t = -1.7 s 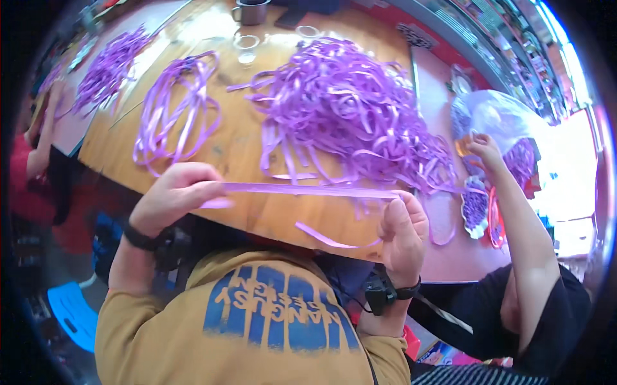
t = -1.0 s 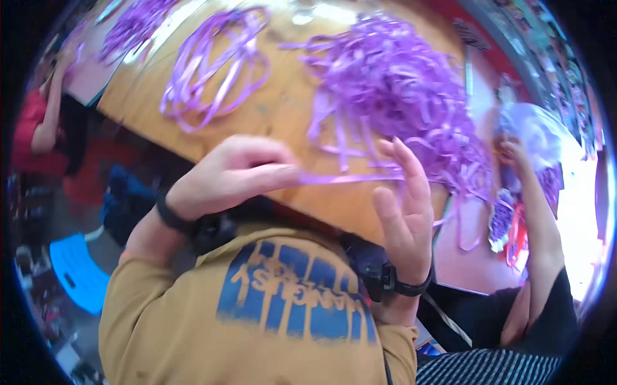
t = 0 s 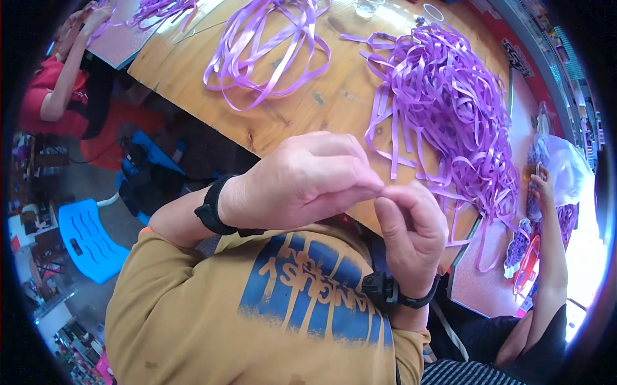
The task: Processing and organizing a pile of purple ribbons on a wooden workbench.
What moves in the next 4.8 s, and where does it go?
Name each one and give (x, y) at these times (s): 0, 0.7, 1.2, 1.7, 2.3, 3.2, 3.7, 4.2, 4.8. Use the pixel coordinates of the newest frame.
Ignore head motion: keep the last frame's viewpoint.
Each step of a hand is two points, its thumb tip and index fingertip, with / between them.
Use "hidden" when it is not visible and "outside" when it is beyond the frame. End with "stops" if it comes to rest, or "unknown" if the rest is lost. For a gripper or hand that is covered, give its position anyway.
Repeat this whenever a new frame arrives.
purple satin ribbon: (445, 193) (464, 204) (465, 201) (468, 201) (462, 209) (442, 200) (438, 199) (452, 220) (457, 220)
left hand: (366, 197)/(383, 182) outside (374, 11)/(361, 7) (395, 5)/outside (405, 186)/(384, 175) (377, 195)/(370, 206) (371, 203)/(363, 199) (382, 191)/(372, 183) (381, 228)/(381, 224)
right hand: (376, 201)/(381, 194) (425, 131)/(417, 132) (418, 134)/(411, 137) (425, 139)/(418, 141) (396, 188)/(395, 187) (377, 206)/(381, 199) (378, 205)/(381, 202) (385, 200)/(390, 198) (395, 221)/(398, 214)

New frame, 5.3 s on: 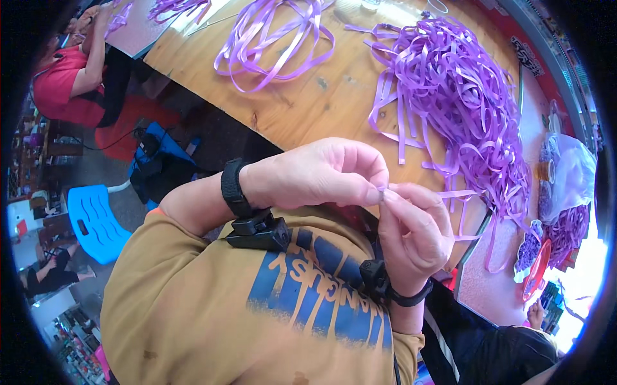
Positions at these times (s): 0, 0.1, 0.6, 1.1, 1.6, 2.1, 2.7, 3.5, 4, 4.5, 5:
purple satin ribbon: (455, 194) (456, 196) (452, 195) (453, 194) (440, 192) (439, 190) (443, 199) (412, 202) (407, 195) (405, 184) (393, 177)
small purple clasp bead: (382, 194) (384, 195) (380, 197) (380, 194) (373, 182) (372, 186) (361, 212) (351, 177) (346, 161) (352, 159) (337, 160)
left hand: (377, 197)/(379, 191) (377, 203)/(381, 194) (374, 185)/(383, 189) (368, 190)/(368, 190) (356, 177)/(359, 176) (347, 172)/(354, 169) (349, 214)/(382, 199) (323, 155)/(321, 152) (304, 143)/(333, 124) (316, 128)/(333, 119) (327, 141)/(341, 133)
right hand: (385, 198)/(392, 195) (380, 203)/(391, 196) (386, 199)/(391, 195) (386, 196)/(395, 191) (369, 192)/(376, 178) (372, 191)/(375, 189) (365, 220)/(368, 222) (534, 266)/(529, 261) (534, 267)/(530, 260) (524, 237)/(536, 224) (391, 328)/(411, 296)

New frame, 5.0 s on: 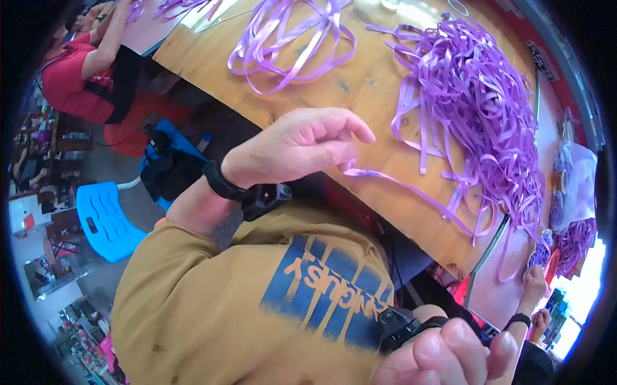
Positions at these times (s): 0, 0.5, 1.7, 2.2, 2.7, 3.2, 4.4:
purple satin ribbon: (419, 193) (382, 171) (381, 174) (380, 183) (381, 176) (419, 159) (407, 184)
small purple clasp bead: (363, 172) (395, 182) hidden hidden hidden hidden hidden
small purple clasp bead: hidden hidden hidden hidden hidden (384, 189) (399, 189)
left hand: (354, 152)/(369, 144) (351, 156)/(374, 142) (356, 155)/(369, 139) (361, 184)/(360, 177) (370, 165)/(366, 164) (367, 193)/(362, 191) (389, 182)/(395, 182)
right hand: (413, 355)/(436, 328) (400, 188)/(395, 177) (386, 185)/(391, 176) (384, 191)/(389, 184) (371, 190)/(377, 182) (381, 194)/(389, 181) (402, 188)/(412, 180)

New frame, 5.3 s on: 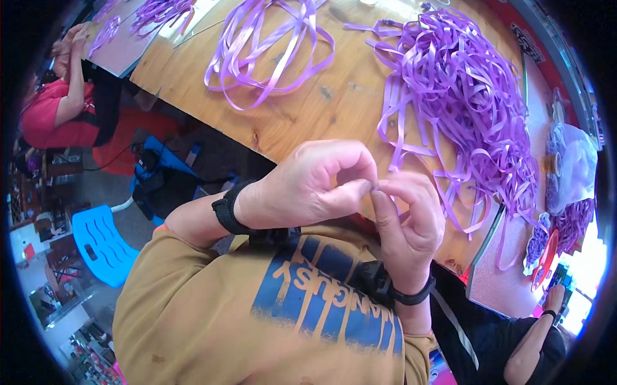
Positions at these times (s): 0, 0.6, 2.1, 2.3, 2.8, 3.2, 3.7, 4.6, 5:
purple satin ribbon: (424, 168) (427, 179) (404, 215) (417, 229) (394, 151) (386, 149) (367, 161) (368, 200) (356, 219)
small purple clasp bead: (376, 187) (377, 190) (422, 224) (417, 229) hidden hidden hidden hidden (200, 113)
left hand: (364, 185)/(364, 182) (346, 183)/(350, 180) (380, 211)/(405, 188) (404, 248)/(422, 223) (184, 69)/(193, 68) (165, 67)/(177, 60) (175, 58)/(182, 59) (170, 77)/(184, 60) (184, 112)/(196, 108)
right hand: (376, 192)/(384, 186) (370, 199)/(378, 195) (427, 230)/(435, 214) (427, 233)/(430, 225) (523, 251)/(520, 251) (522, 265)/(520, 257) (520, 255)/(517, 249) (494, 264)/(491, 244) (532, 274)/(530, 268)

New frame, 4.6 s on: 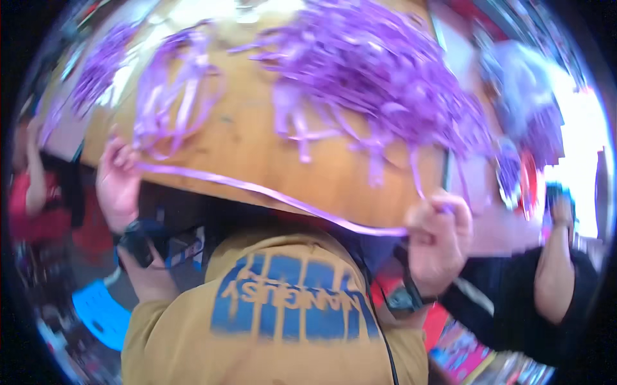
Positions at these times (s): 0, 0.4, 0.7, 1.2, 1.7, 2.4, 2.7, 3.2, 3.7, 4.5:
purple satin ribbon: (280, 196) (281, 217) (292, 204) (279, 188) (300, 189) (313, 184) (291, 170) (278, 183) (323, 209) (320, 210)
small purple clasp bead: (446, 208) hidden hidden hidden hidden hidden hidden hidden (333, 204) (325, 207)
small purple clasp bead: hidden (127, 170) (127, 175) (105, 148) (110, 140) (112, 128) hidden hidden hidden hidden
left hand: (111, 145)/(119, 126) (116, 172)/(125, 166) (119, 179)/(126, 172) (100, 155)/(107, 142) (107, 147)/(110, 137) (110, 139)/(114, 124) (117, 125)/(124, 114) (160, 134)/(170, 121) (300, 209)/(304, 193) (304, 206)/(309, 200)
right hand: (444, 214)/(434, 195) (510, 209)/(505, 204) (503, 205)/(503, 196) (500, 209)/(502, 198) (497, 213)/(498, 205) (493, 210)/(490, 201) (502, 224)/(503, 214) (474, 188)/(465, 179) (347, 208)/(321, 205) (334, 212)/(317, 212)

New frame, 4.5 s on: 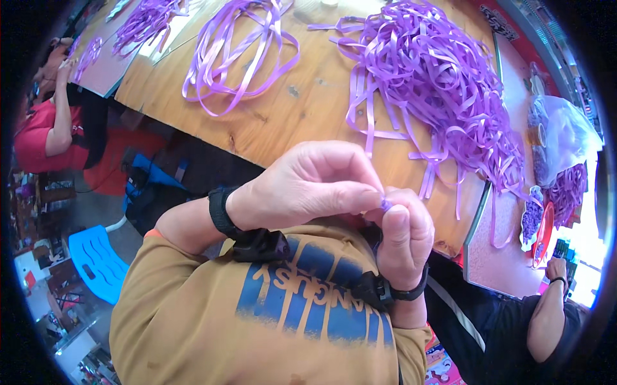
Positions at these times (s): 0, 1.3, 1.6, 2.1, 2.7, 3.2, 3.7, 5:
purple satin ribbon: (382, 207) (363, 177) (330, 162) (340, 150) (341, 143) (335, 143) (335, 141) (276, 125)
small purple clasp bead: (387, 205) (368, 212) (370, 213) (375, 212) (375, 208) (368, 211) (367, 206) hidden
left hand: (369, 200)/(374, 195) (358, 223)/(362, 208) (361, 228)/(367, 211) (362, 223)/(371, 202) (363, 217)/(368, 200) (357, 220)/(366, 204) (356, 218)/(363, 201) (208, 5)/outside
right hand: (399, 212)/(373, 208) (372, 213)/(363, 227) (374, 208)/(362, 224) (387, 207)/(363, 226) (389, 205)/(362, 228) (381, 203)/(359, 230) (380, 194)/(343, 207) (373, 216)/(369, 160)

